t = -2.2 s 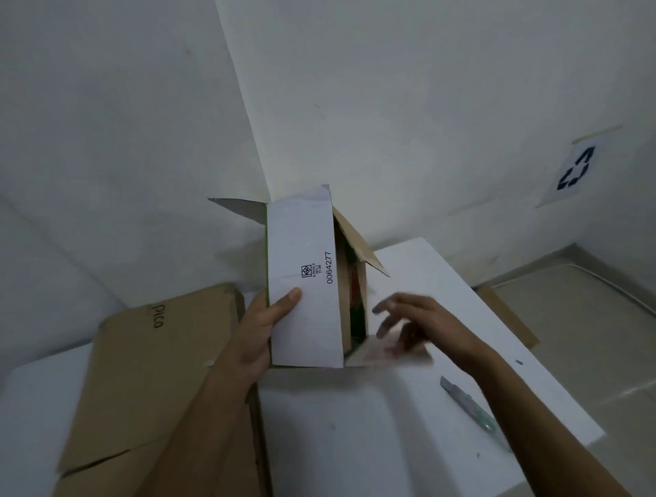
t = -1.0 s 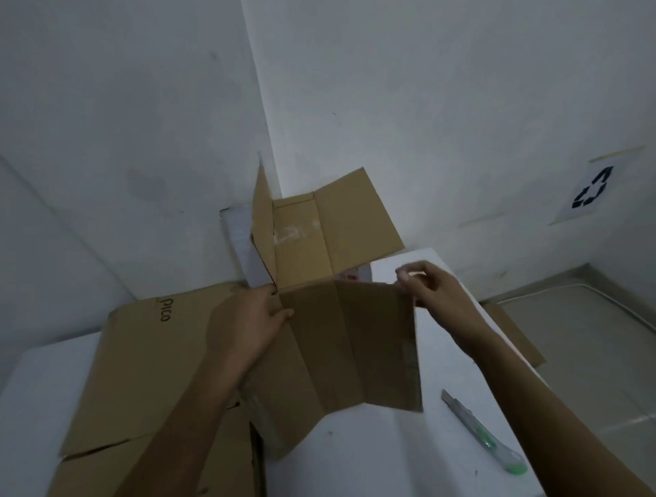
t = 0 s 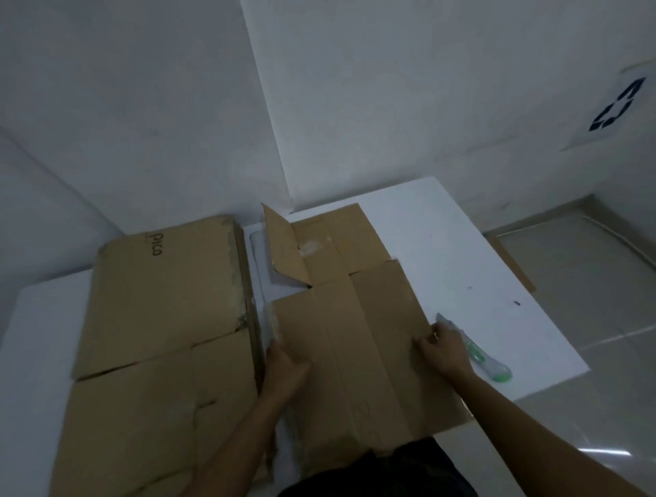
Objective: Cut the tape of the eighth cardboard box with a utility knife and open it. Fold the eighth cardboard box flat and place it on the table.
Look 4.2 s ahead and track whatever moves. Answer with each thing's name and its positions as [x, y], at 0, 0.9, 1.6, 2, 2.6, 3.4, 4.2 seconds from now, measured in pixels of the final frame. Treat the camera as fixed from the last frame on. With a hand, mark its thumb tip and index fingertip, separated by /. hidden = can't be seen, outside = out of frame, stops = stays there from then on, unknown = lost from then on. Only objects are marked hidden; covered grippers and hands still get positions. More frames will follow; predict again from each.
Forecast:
brown cardboard box with white and green interior: [343, 328] [330, 325] [162, 370] [157, 376] [161, 370] [161, 354] [161, 354]
left hand: [311, 359]/[269, 336] [253, 340]/[251, 345] [71, 411]/[62, 399] [63, 428]/[72, 421] [78, 418]/[60, 396] [353, 390]/[352, 361] outside/[652, 319]
right hand: [418, 338]/[429, 338] [409, 319]/[400, 307] [219, 365]/[224, 368] [222, 375]/[239, 340] [225, 369]/[249, 335] [444, 397]/[441, 376] outside

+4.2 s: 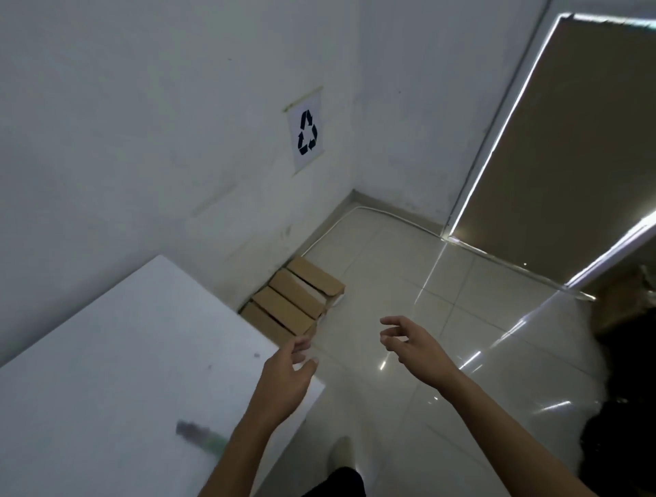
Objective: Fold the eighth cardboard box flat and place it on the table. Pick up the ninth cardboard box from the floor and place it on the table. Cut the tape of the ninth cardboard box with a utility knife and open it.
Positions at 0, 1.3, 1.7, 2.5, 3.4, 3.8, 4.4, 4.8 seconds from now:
brown cardboard box with white and red interior: [306, 286] [306, 286] [306, 282] [324, 260] [292, 216] [166, 372] outside outside
left hand: [313, 357]/[309, 338] [294, 260]/[291, 258] [312, 296]/[308, 299] [316, 271]/[316, 278] [280, 243]/[284, 252] [166, 464]/[176, 454] outside outside
right hand: [384, 335]/[380, 322] [337, 240]/[336, 240] [335, 279]/[334, 276] [344, 256]/[344, 263] [338, 204]/[330, 220] [244, 314]/[234, 334] outside/[55, 469] [120, 443]/[133, 434]

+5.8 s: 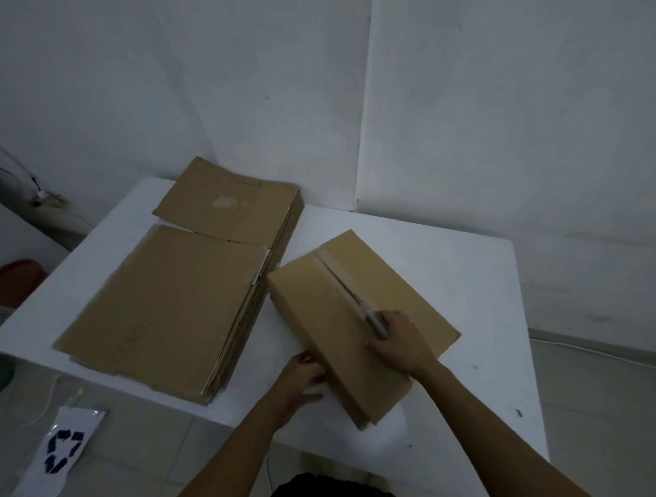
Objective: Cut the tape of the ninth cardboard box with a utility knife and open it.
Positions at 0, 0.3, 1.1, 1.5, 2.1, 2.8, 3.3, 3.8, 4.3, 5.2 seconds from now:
brown cardboard box with white and red interior: [359, 320] [364, 331] [372, 343] [372, 343] [372, 343] [372, 343] [372, 343] [372, 343] [382, 344] [382, 342]
grey and green utility knife: [380, 327] [387, 342] [342, 290] [336, 291] [367, 317] hidden hidden [490, 433] [467, 471] [445, 482]
left hand: [327, 368]/[321, 353] [306, 286]/[286, 255] [319, 307]/[306, 282] [319, 307]/[307, 285] [320, 308]/[307, 281] [357, 326]/[362, 300] [358, 323]/[361, 296] [360, 322]/[365, 296] [485, 385]/[464, 324] [469, 377]/[472, 324]
right hand: [365, 338]/[372, 325] [378, 347]/[377, 344] [331, 289]/[345, 293] [328, 285]/[342, 291] [340, 300]/[353, 307] [388, 346]/[394, 349] [462, 406]/[462, 412] [496, 440]/[505, 463] [472, 422]/[457, 441] [437, 432]/[440, 452]

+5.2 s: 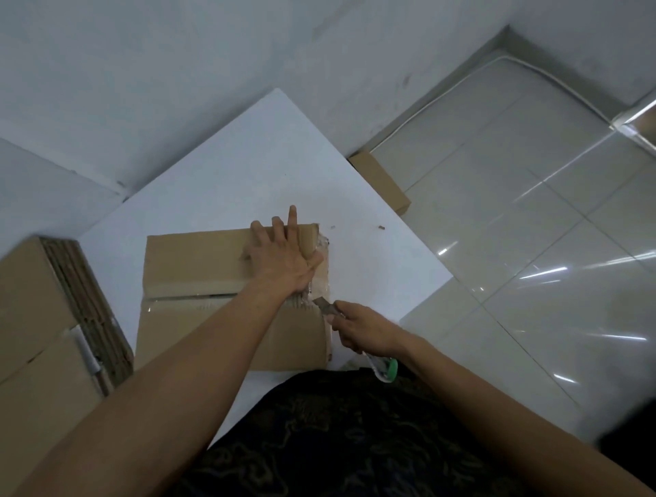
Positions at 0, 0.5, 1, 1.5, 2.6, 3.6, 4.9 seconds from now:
brown cardboard box with white and red interior: [231, 299] [231, 299] [231, 299] [231, 299] [230, 297] [231, 295] [253, 265]
grey and green utility knife: [359, 340] [361, 336] [356, 299] [351, 266] [307, 239] [297, 240] [315, 344]
left hand: [321, 249]/[288, 206] [325, 248]/[285, 207] [336, 319]/[274, 273] [315, 318]/[300, 314] [319, 304]/[285, 286] [303, 298]/[304, 292] [172, 300]/[134, 244]
right hand: [328, 315]/[339, 328] [338, 304]/[346, 323] [348, 298]/[353, 313] [328, 301]/[328, 283] [294, 271]/[303, 244] [288, 277]/[295, 239] [283, 324]/[290, 323]

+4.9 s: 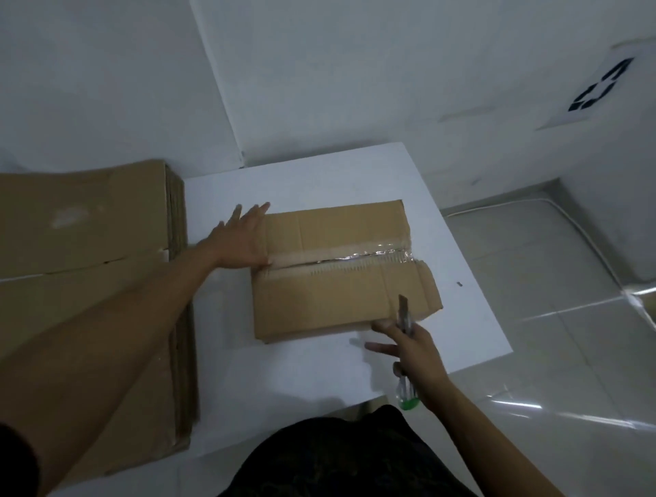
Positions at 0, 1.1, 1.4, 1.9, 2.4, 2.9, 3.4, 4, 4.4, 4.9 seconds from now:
brown cardboard box with white and red interior: [338, 266] [349, 250] [348, 251] [339, 244] [339, 244] [339, 244] [333, 249] [335, 247] [330, 251] [311, 263]
grey and green utility knife: [406, 354] [450, 310] [431, 360] [424, 339] [401, 361] [441, 324] [420, 261] [415, 257] [447, 294] [438, 293]
left hand: [277, 263]/[264, 202] [369, 292]/[358, 288] [440, 281]/[423, 231] [437, 274]/[430, 232] [439, 270]/[429, 231] [396, 312]/[382, 273] [392, 325]/[387, 295] [381, 317]/[394, 317] [296, 333]/[301, 296] [316, 328]/[291, 275]
right hand: [382, 324]/[382, 326] [453, 289]/[445, 288] [434, 322]/[423, 334] [426, 305]/[418, 316] [397, 323]/[394, 342] [432, 322]/[432, 333] [398, 278]/[415, 250] [399, 280]/[412, 253] [437, 300]/[443, 274] [418, 284]/[421, 240]

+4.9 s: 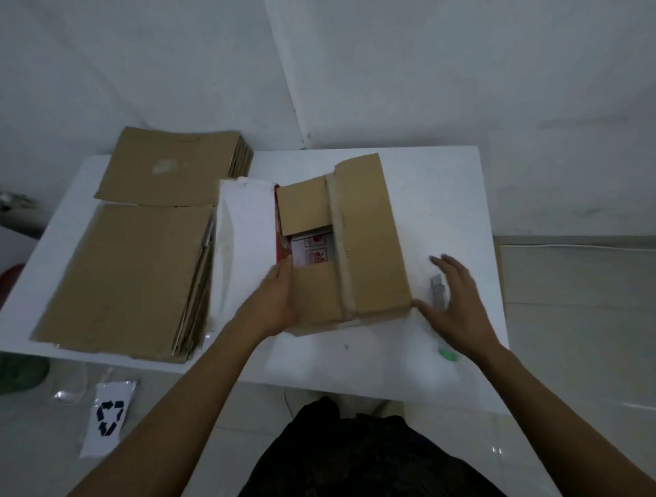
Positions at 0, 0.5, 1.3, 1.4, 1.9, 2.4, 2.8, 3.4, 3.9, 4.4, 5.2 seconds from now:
brown cardboard box with white and red interior: [330, 251] [325, 250] [327, 248] [329, 253] [331, 247] [329, 254] [325, 254] [327, 212] [274, 179] [283, 182] [294, 195]
left hand: [300, 309]/[294, 255] [314, 290]/[310, 263] [303, 314]/[315, 320] [305, 340]/[313, 303] [306, 279]/[313, 265] [284, 221]/[289, 174] [338, 320]/[344, 284] [324, 254]/[327, 246] [226, 165]/[249, 168] [220, 152]/[251, 164] [238, 186]/[252, 165]
right hand: [412, 301]/[433, 257] [372, 321]/[375, 267] [419, 285]/[415, 293] [430, 285]/[439, 296] [317, 300]/[340, 297] [317, 310]/[348, 304] [375, 347]/[409, 364] [337, 267]/[371, 249] [348, 241]/[338, 242] [291, 233]/[297, 236] [328, 136]/[351, 134]

